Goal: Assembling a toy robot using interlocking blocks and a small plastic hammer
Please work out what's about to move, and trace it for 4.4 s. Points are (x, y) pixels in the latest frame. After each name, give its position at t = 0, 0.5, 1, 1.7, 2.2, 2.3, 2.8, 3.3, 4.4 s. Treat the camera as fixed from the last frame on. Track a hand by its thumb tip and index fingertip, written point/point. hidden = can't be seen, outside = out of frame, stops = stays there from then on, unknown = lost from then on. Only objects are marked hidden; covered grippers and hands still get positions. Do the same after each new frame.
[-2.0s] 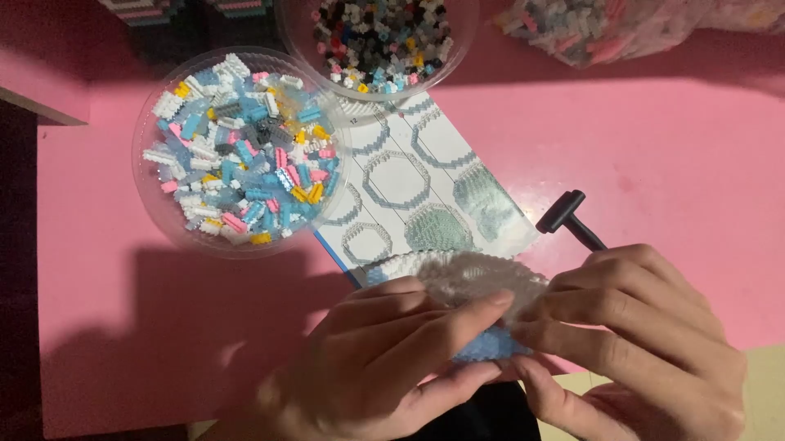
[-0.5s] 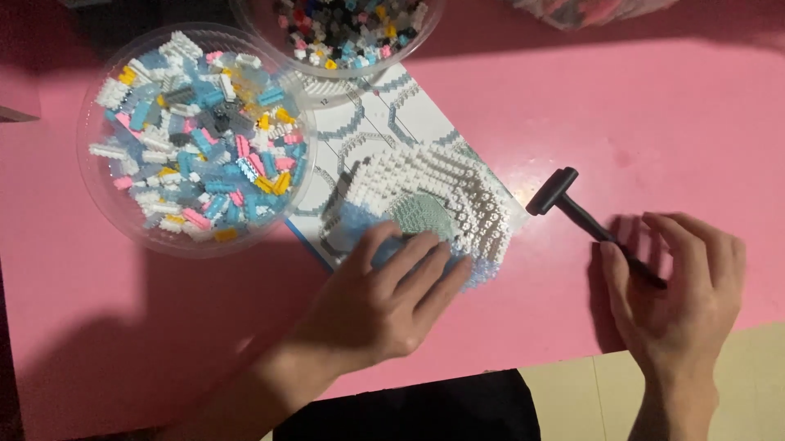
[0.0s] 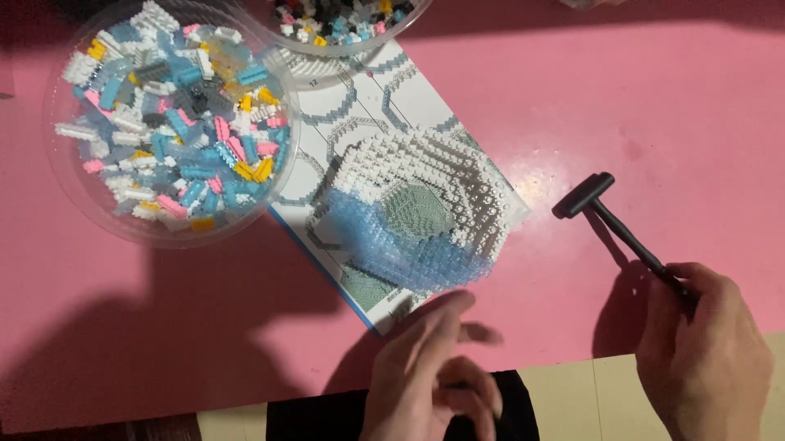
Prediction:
white and blue block ring: (417, 208) (409, 199) (406, 199) (404, 192) (401, 186) (405, 189) (411, 192) (401, 193) (436, 292)
small black plastic hammer: (628, 239) (642, 285) (513, 311) (516, 304) (575, 351) (508, 309) (556, 331) (632, 219) (632, 219)
left hand: (456, 318)/(479, 295) (420, 274)/(460, 279) (420, 263)/(455, 308) (415, 257)/(457, 298) (413, 254)/(457, 279) (418, 258)/(466, 274) (418, 264)/(469, 274) (445, 322)/(415, 294) (455, 343)/(437, 304)
right hand: (662, 289)/(681, 269) (672, 347)/(637, 348) (573, 349)/(554, 345) (576, 340)/(568, 332) (617, 381)/(608, 375) (545, 354)/(551, 332) (593, 356)/(591, 363) (628, 239)/(689, 217) (461, 371)/(494, 281)

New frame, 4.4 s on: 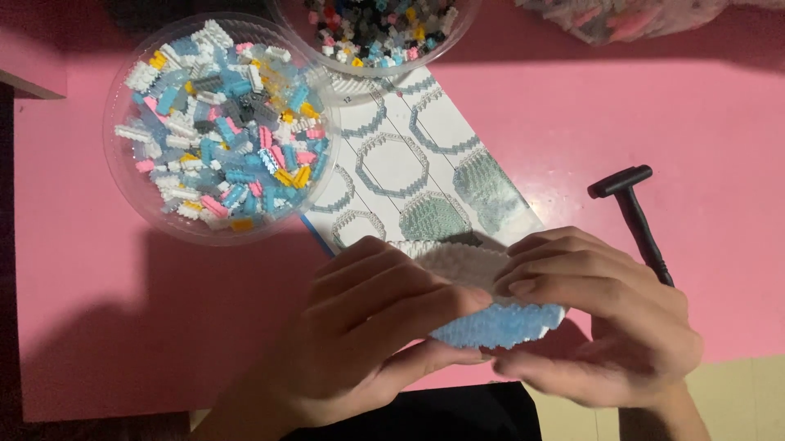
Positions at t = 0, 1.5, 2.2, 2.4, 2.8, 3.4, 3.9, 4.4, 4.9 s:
white and blue block ring: (472, 292) (454, 300) (431, 298) (429, 299) (436, 295) (447, 297) (460, 311) (477, 320) (490, 314)
left hand: (485, 342)/(474, 302) (480, 385)/(455, 316) (440, 358)/(432, 322) (442, 353)/(434, 320) (447, 367)/(437, 294) (394, 339)/(405, 303) (438, 374)/(431, 335) (481, 385)/(459, 307) (490, 348)/(485, 318)
right hand: (488, 370)/(521, 287) (443, 371)/(479, 320) (449, 369)/(453, 328) (449, 364)/(457, 323) (449, 366)/(475, 298) (465, 357)/(499, 299) (460, 390)/(499, 305) (495, 381)/(530, 332) (535, 380)/(537, 294)

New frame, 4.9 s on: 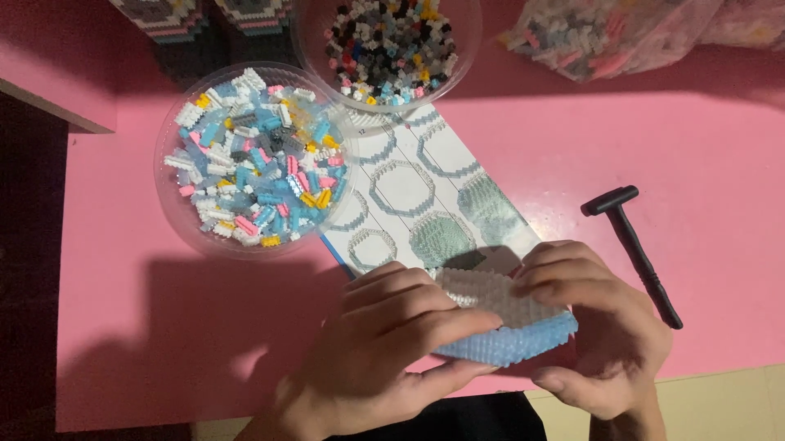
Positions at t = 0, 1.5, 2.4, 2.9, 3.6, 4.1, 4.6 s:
white and blue block ring: (493, 315) (487, 300) (487, 308) (481, 310) (476, 305) (474, 299) (472, 297)
left hand: (494, 350)/(489, 318) (488, 341)/(485, 303) (504, 348)/(493, 306) (498, 345)/(482, 319) (480, 342)/(471, 317) (485, 339)/(469, 316) (489, 342)/(468, 316)
right hand: (536, 376)/(536, 300) (503, 350)/(505, 307) (499, 363)/(518, 301) (470, 366)/(499, 315) (462, 358)/(490, 306) (468, 341)/(485, 312) (473, 333)/(485, 310)

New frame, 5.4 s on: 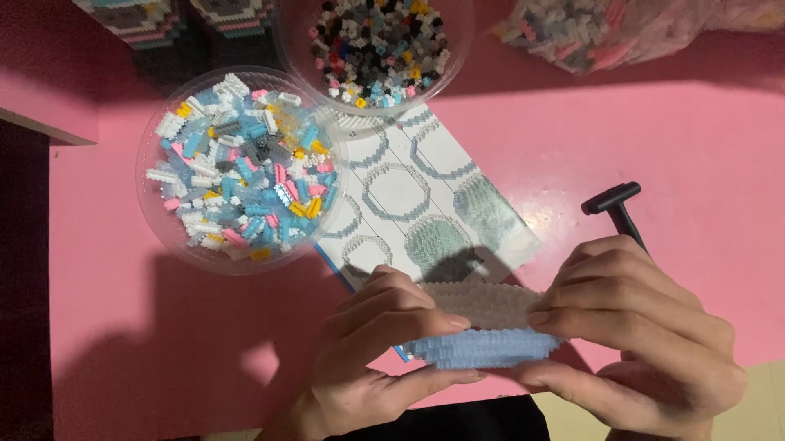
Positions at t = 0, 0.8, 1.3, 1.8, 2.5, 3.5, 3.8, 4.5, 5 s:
white and blue block ring: (476, 323) (466, 331) (466, 332) (477, 325) (459, 337) (444, 290) (454, 307) (453, 301) (445, 277)
left hand: (486, 368)/(458, 324) (488, 380)/(471, 349) (498, 386)/(481, 355) (465, 352)/(449, 339) (467, 370)/(468, 353) (451, 322)/(451, 320) (473, 339)/(469, 325) (441, 322)/(488, 321) (482, 319)/(500, 294)
right hand: (507, 376)/(538, 317) (490, 388)/(501, 350) (480, 378)/(497, 353) (535, 366)/(560, 329) (465, 410)/(483, 347) (460, 365)/(477, 331) (454, 361)/(492, 315) (504, 365)/(519, 354) (496, 311)/(519, 319)

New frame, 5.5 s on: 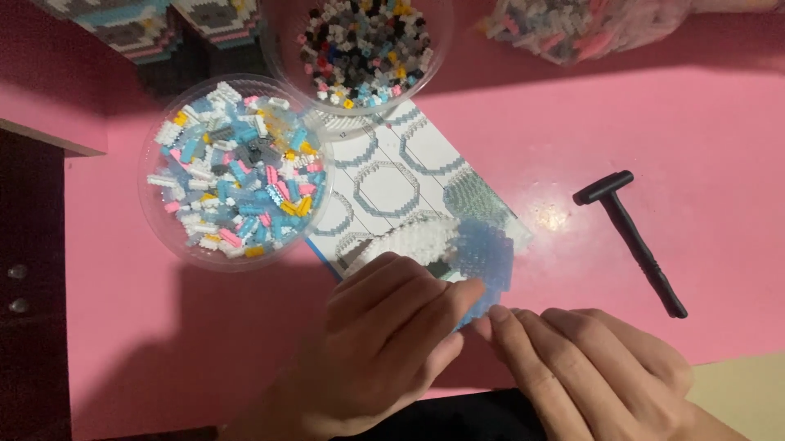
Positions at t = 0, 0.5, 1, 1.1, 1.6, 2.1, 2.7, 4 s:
white and blue block ring: (432, 271) (443, 255) (450, 310) (447, 322) (445, 292) (415, 288) (410, 375) (424, 332)
left hand: (472, 294)/(462, 302) (442, 345)/(466, 313) (435, 385)/(457, 385) (449, 387)/(458, 394) (404, 395)/(297, 178) (283, 236)/(389, 178) (272, 320)/(395, 249) (325, 263)/(412, 207)
right hand: (488, 310)/(500, 307) (495, 351)/(602, 343) (486, 393)/(452, 216) (484, 391)/(441, 218) (470, 374)/(495, 157) (439, 424)/(491, 208) (513, 328)/(504, 278) outside/(444, 273)

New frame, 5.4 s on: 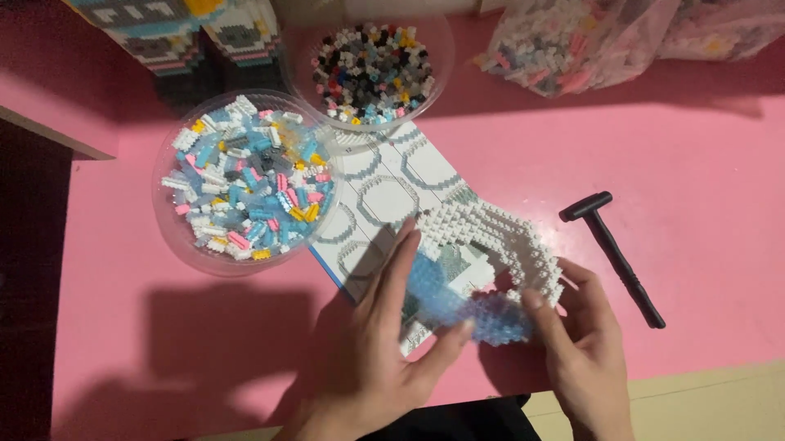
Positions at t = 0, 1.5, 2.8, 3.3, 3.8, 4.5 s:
white and blue block ring: (481, 272) (446, 252) stops
small black plastic hammer: (616, 255) (510, 257) (486, 278) (500, 284) (511, 288) (572, 267)
left hand: (464, 327)/(414, 229) (454, 349)/(421, 180) (450, 353)/(420, 178) (452, 351)/(424, 180) (452, 352)/(426, 183) (437, 343)/(423, 191)
right hand: (531, 293)/(546, 263) (573, 244)/(570, 273) (535, 252)/(534, 271) (554, 254)/(555, 275) (561, 257)/(559, 276) (604, 290)/(594, 282)

